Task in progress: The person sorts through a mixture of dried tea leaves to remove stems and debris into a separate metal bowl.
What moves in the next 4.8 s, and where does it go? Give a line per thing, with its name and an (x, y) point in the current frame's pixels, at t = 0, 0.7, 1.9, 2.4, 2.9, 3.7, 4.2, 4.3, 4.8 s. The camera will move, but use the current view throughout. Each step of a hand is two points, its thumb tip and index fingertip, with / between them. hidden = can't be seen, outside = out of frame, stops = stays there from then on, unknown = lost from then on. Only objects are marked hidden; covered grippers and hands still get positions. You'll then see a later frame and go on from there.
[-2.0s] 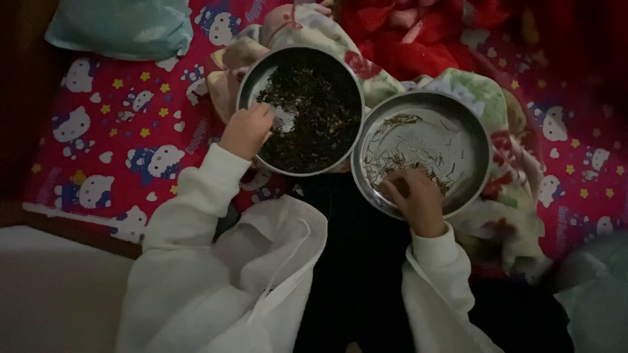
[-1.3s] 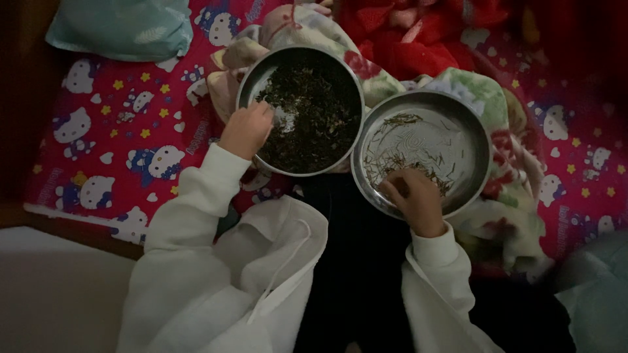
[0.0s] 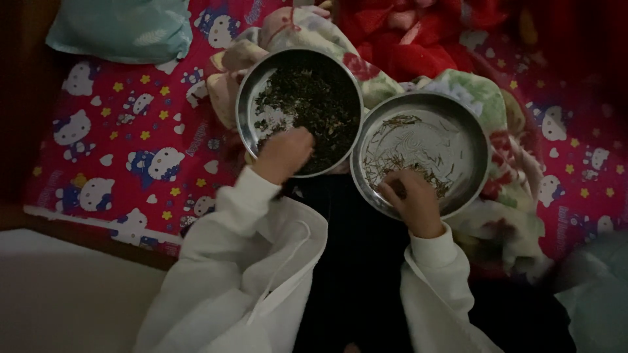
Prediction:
left hand: (309, 150)/(303, 146) (349, 175)/(348, 169) (348, 176)/(345, 173) (332, 210)/(331, 200) (343, 197)/(340, 193) (338, 197)/(344, 190) (343, 164)/(343, 157) (361, 159)/(360, 149) (390, 159)/(395, 147)

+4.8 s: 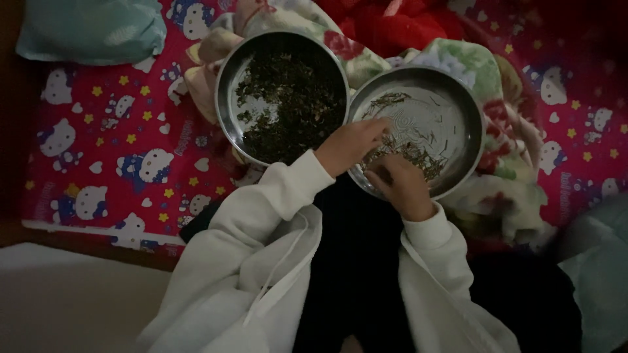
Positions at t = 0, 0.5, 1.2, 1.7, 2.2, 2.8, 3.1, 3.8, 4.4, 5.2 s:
steel bowl with tea stems: (413, 134) (412, 136) (420, 125) (422, 125) (421, 125) (434, 122) (439, 126) (438, 126) (436, 128) (408, 138)
left hand: (381, 142)/(385, 129) (333, 202)/(330, 197) (357, 177)/(359, 168) (378, 169)/(385, 159) (352, 184)/(354, 180) (352, 171)/(352, 164) (345, 186)/(354, 174) (355, 134)/(362, 124) (338, 179)/(348, 172) (267, 108)/(260, 105)
right hand: (368, 173)/(374, 166) (360, 188)/(364, 177) (387, 183)/(388, 179) (386, 184)/(387, 178) (384, 181)/(387, 178) (405, 177)/(405, 169) (407, 177)/(406, 167) (408, 173)/(409, 166) (398, 177)/(398, 169) (354, 189)/(356, 178)

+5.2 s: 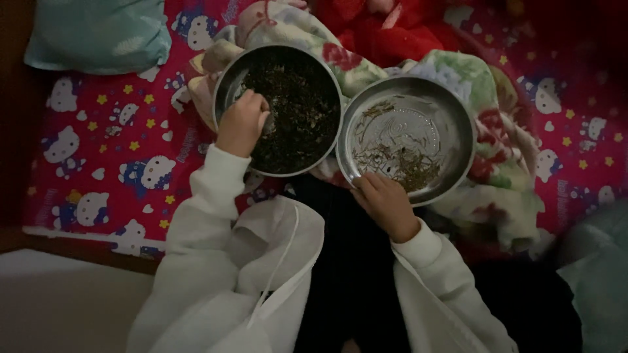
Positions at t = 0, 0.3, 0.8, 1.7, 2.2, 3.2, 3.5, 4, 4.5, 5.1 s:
left hand: (268, 113)/(261, 110) (273, 113)/(263, 109) (275, 112)/(267, 108) (261, 110)/(259, 102) (267, 107)/(266, 98) (350, 182)/(348, 178) (351, 187)/(348, 180) (343, 170)/(340, 164) (293, 124)/(292, 102) (292, 124)/(289, 117)
right hand: (354, 193)/(356, 181) (351, 193)/(357, 186) (350, 192)/(354, 184) (349, 193)/(353, 184) (349, 194)/(354, 185) (356, 186)/(358, 180) (357, 186)/(359, 180) (359, 182)/(364, 180) stops

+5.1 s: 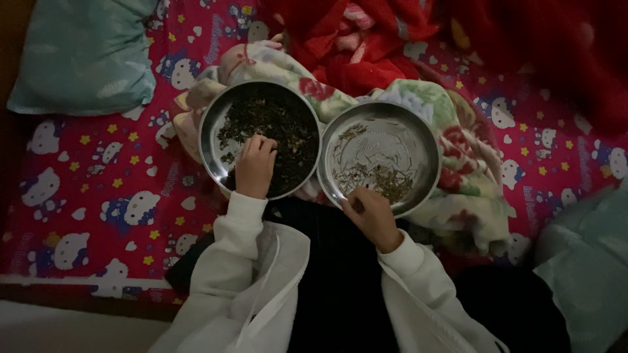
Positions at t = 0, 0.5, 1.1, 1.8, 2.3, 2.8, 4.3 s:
left hand: (276, 152)/(273, 146) (279, 156)/(273, 149) (278, 155)/(271, 150) (261, 147)/(254, 136) (264, 143)/(259, 139) (263, 136)/(256, 132) (257, 142)/(244, 140)

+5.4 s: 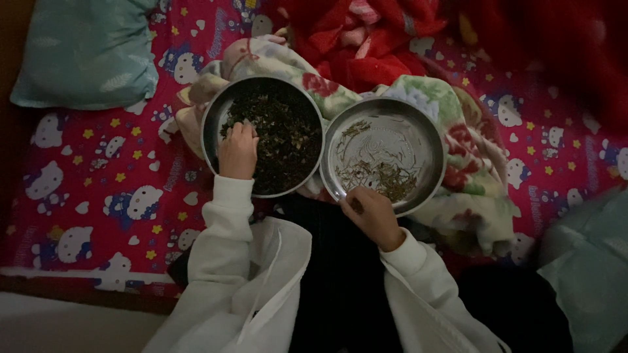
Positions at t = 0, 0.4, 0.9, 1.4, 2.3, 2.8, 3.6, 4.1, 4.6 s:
left hand: (258, 138)/(250, 136) (265, 141)/(258, 135) (265, 141)/(257, 140) (264, 144)/(255, 143) (263, 136)/(256, 137) (266, 129)/(256, 119) (258, 142)/(250, 143) (268, 121)/(262, 99) (268, 135)/(258, 132)

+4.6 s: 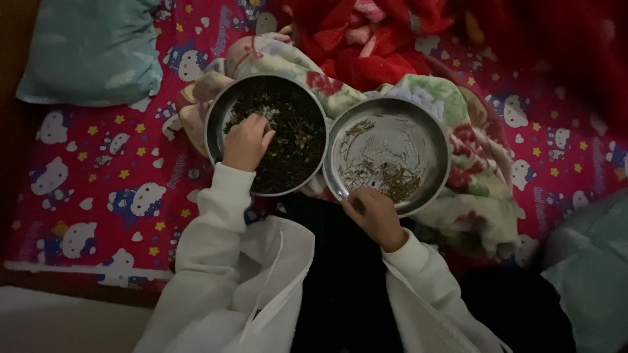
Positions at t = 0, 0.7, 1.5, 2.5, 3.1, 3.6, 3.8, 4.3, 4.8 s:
left hand: (272, 134)/(263, 130) (281, 131)/(274, 122) (284, 141)/(274, 123) (281, 144)/(274, 131) (281, 140)/(270, 129) (275, 141)/(261, 124) (275, 143)/(266, 129) stops

